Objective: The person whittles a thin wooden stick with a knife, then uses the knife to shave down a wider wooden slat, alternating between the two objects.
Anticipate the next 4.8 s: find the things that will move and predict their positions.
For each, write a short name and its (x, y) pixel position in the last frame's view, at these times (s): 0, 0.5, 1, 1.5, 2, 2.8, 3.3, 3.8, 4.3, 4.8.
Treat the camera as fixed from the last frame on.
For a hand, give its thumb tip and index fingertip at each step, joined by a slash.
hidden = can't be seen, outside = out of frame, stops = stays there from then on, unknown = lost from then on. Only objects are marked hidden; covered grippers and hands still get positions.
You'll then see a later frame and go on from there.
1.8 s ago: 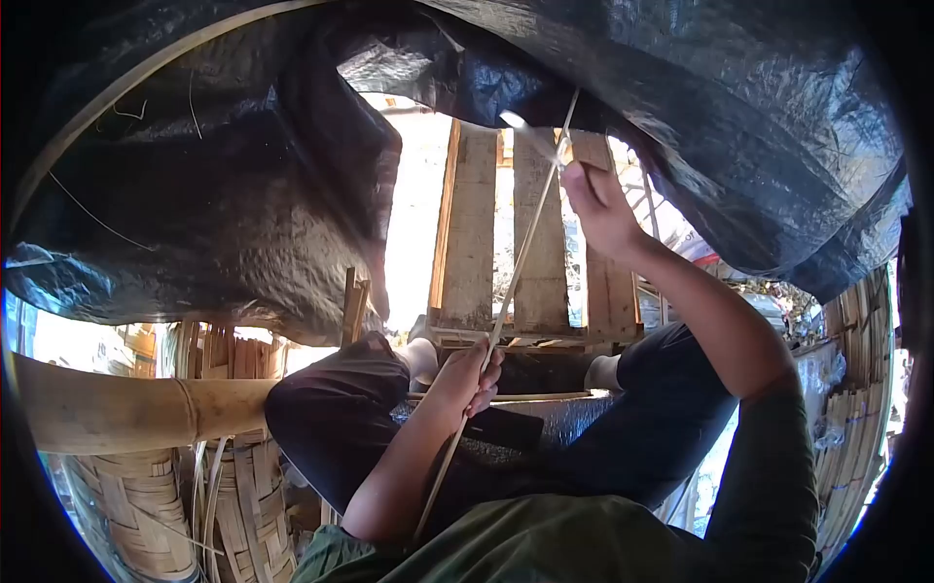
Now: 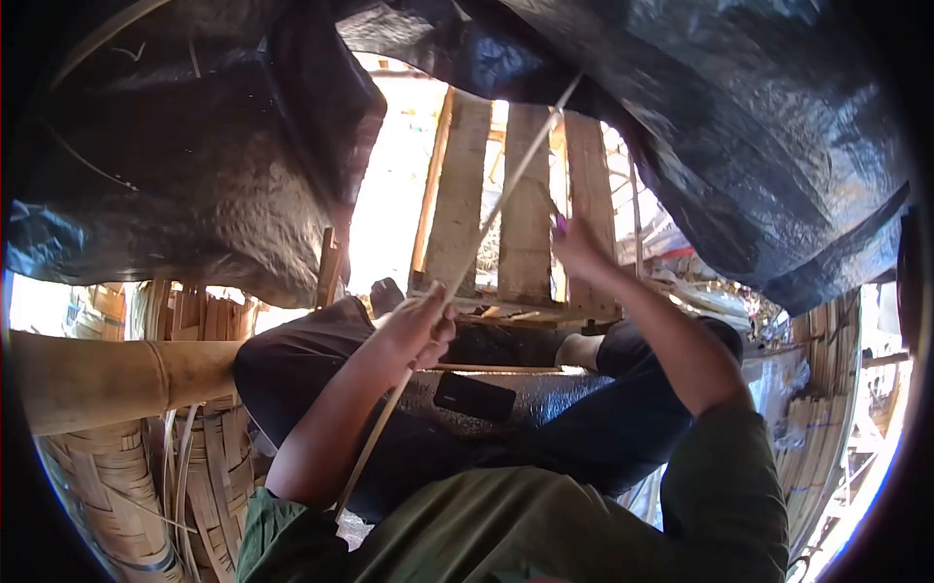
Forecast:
long thin bamboo strip: (451, 296) (450, 278) (482, 292) (472, 291) (474, 299) (466, 296) stops
knife with pink handle: (556, 216) (596, 60) (493, 256) (473, 273) (502, 239) (486, 248) (520, 207) (486, 243) (486, 249) (514, 194)
left hand: (440, 284)/(449, 319) (451, 265)/(459, 308) (472, 284)/(482, 327) (458, 281)/(466, 318) (463, 287)/(469, 321) (454, 284)/(463, 320) (455, 288)/(460, 321) (452, 290)/(460, 326) (458, 303)/(453, 320) (461, 310)/(450, 323)
right hand: (573, 203)/(577, 207) (597, 80)/(593, 106) (504, 262)/(525, 279) (495, 254)/(519, 280) (508, 238)/(529, 264) (511, 228)/(531, 250) (527, 204)/(544, 230) (510, 222)/(529, 238) (502, 234)/(524, 253) (516, 208)/(531, 226)

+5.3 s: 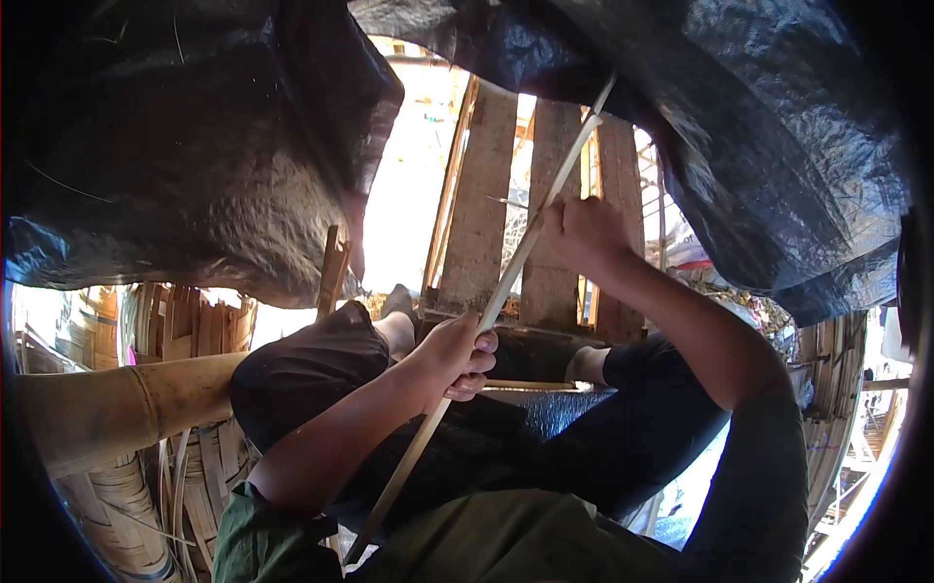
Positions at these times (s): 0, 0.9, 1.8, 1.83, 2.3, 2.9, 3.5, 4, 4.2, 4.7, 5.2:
long thin bamboo strip: (487, 321) (488, 327) (488, 301) (483, 298) (488, 309) (504, 321) (509, 335) (505, 336) (500, 335) stops
knife with pink handle: (536, 210) (515, 226) (719, 136) (718, 136) (540, 215) (538, 235) (540, 241) (507, 339) (501, 335) (528, 260) (496, 318)
left hand: (480, 324)/(476, 348) (470, 342)/(477, 381) (488, 303)/(486, 342) (485, 300)/(483, 338) (491, 308)/(492, 342) (533, 343)/(512, 345) (492, 327)/(500, 382) (490, 349)/(494, 377) (486, 349)/(491, 374) (482, 354)/(484, 377) (478, 352)/(482, 377)
right hand: (547, 204)/(567, 227) (512, 239)/(537, 262) (717, 187)/(700, 201) (710, 184)/(692, 200) (550, 229)/(558, 234) (521, 249)/(556, 274) (536, 254)/(560, 279) (525, 314)/(549, 340) (523, 316)/(548, 343) (547, 260)/(564, 291) (526, 290)/(549, 310)

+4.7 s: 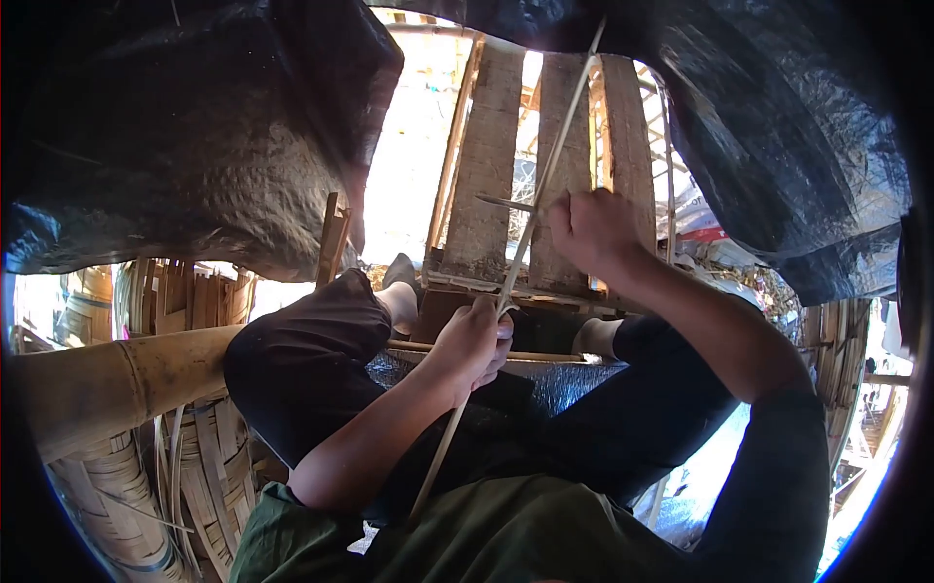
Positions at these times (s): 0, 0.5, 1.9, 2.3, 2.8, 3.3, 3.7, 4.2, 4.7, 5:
knife with pink handle: (536, 210) (504, 271) (508, 280) (498, 284) (501, 273) (509, 277) (504, 296) (511, 285) (502, 282) (502, 280)
left hand: (489, 310)/(492, 334) (485, 308)/(490, 334) (496, 309)/(482, 333) (490, 315)/(483, 332) (485, 303)/(483, 330) (490, 310)/(487, 333) (496, 308)/(486, 336) (493, 312)/(489, 336) (481, 304)/(483, 333) (474, 293)/(478, 331)
right hand: (555, 209)/(574, 243) (535, 240)/(559, 262) (521, 292)/(548, 296) (516, 288)/(547, 287) (519, 279)/(546, 281) (523, 280)/(548, 281) (519, 302)/(544, 296) (529, 294)/(548, 289) (515, 296)/(545, 295) (512, 296)/(542, 295)

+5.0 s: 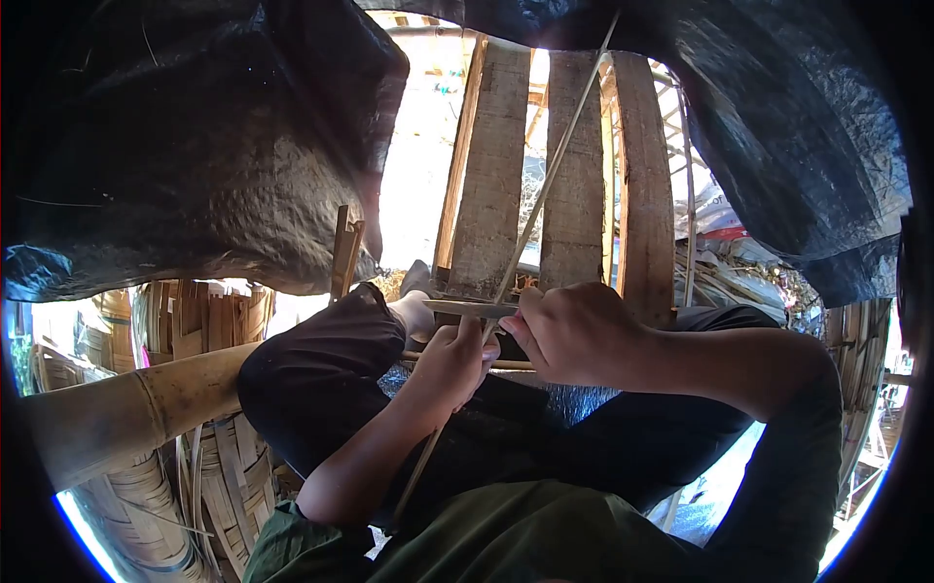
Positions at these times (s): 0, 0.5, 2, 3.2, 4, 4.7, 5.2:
long thin bamboo strip: (495, 308) (490, 304) (503, 318) (493, 340) stops
knife with pink handle: (504, 310) (501, 311) (522, 264) (523, 252) (508, 283) (501, 297) (528, 260)
left hand: (477, 320)/(480, 359) (474, 303)/(490, 355) (488, 342)/(484, 371) (490, 350)/(485, 371) (491, 348)/(487, 370) (492, 349)/(486, 372) (496, 354)/(488, 377)
right hand: (513, 328)/(546, 325) (506, 326)/(541, 322) (547, 257)/(574, 268) (537, 243)/(564, 255) (529, 268)/(564, 280) (523, 292)/(558, 303) (536, 268)/(573, 287)

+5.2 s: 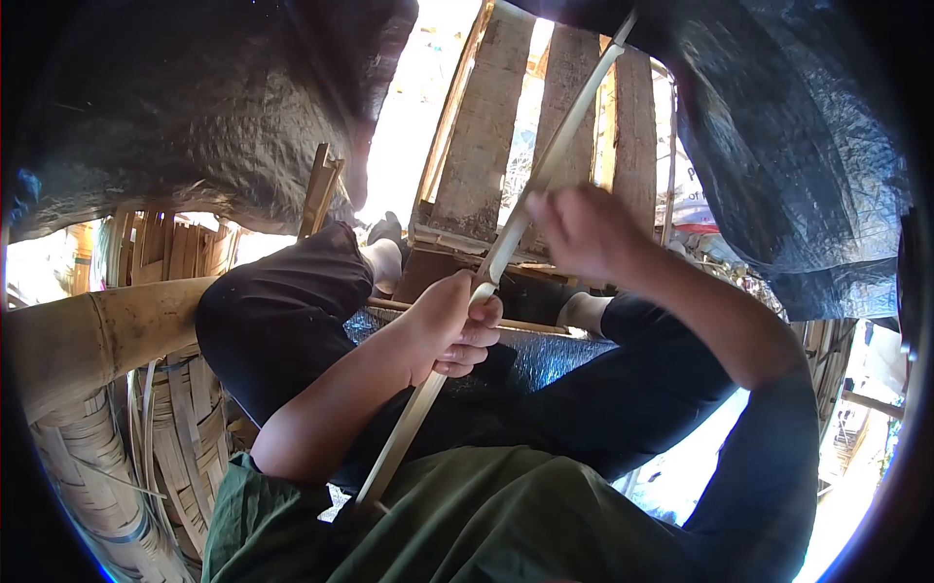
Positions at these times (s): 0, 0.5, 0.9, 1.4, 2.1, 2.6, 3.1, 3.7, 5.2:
long thin bamboo strip: (487, 277) (483, 275) (487, 271) (486, 265) (502, 234) (512, 218) (511, 244) (487, 242) (507, 244)
knife with pink handle: (522, 204) (533, 186) (520, 219) (507, 190) (534, 178) (605, 125) (568, 143) (574, 136) (531, 190)
left hand: (482, 296)/(474, 317) (465, 264)/(468, 310) (467, 256)/(470, 309) (466, 259)/(468, 309) (502, 230)/(496, 267) (522, 216)/(511, 260) (520, 247)/(518, 278) (495, 230)/(501, 266) (501, 220)/(506, 269)
right hand: (531, 212)/(563, 238) (535, 202)/(567, 229) (529, 217)/(560, 242) (520, 197)/(556, 225) (540, 199)/(558, 219) (617, 150)/(626, 153) (595, 165)/(600, 168) (587, 155)/(597, 162) (530, 207)/(554, 206)

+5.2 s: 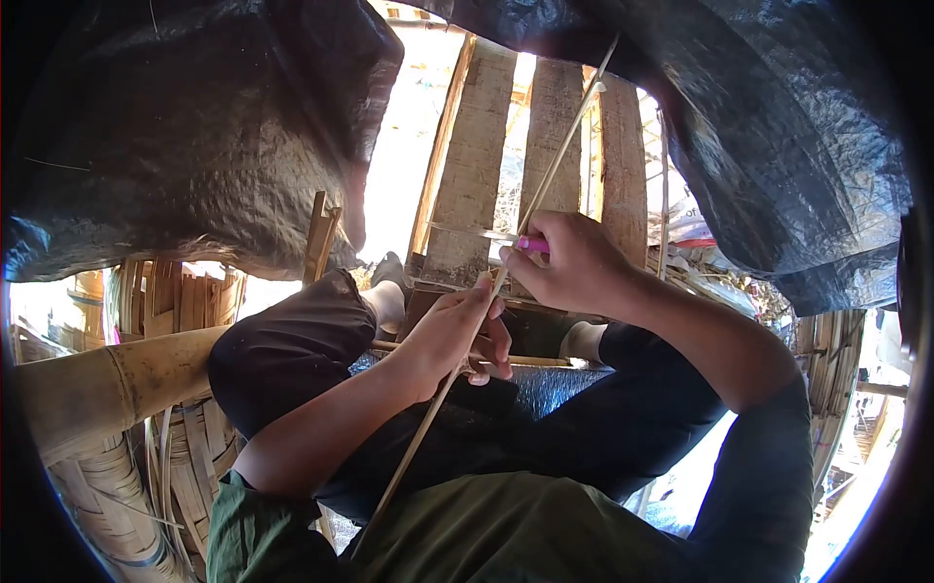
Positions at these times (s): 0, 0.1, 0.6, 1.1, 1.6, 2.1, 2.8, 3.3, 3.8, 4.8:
long thin bamboo strip: (492, 294) (491, 293) (501, 304) (489, 303) (479, 300) (481, 300) (478, 305) (476, 303) (478, 306) (434, 264)
knife with pink handle: (512, 239) (509, 237) (536, 246) (514, 287) (510, 282) (501, 280) (513, 216) (523, 199) (552, 173) (514, 213)
left hand: (484, 272)/(493, 318) (483, 272)/(491, 317) (501, 283)/(508, 322) (480, 297)/(489, 330) (474, 307)/(472, 323) (485, 297)/(488, 318) (468, 283)/(479, 323) (467, 287)/(481, 324) (471, 293)/(474, 331) (454, 222)/(462, 253)
right hand: (511, 257)/(537, 252) (509, 256)/(537, 254) (533, 247)/(558, 273) (535, 262)/(556, 297) (525, 258)/(550, 290) (522, 258)/(546, 292) (526, 217)/(549, 252) (541, 192)/(561, 223) (557, 165)/(569, 198) (508, 228)/(537, 251)

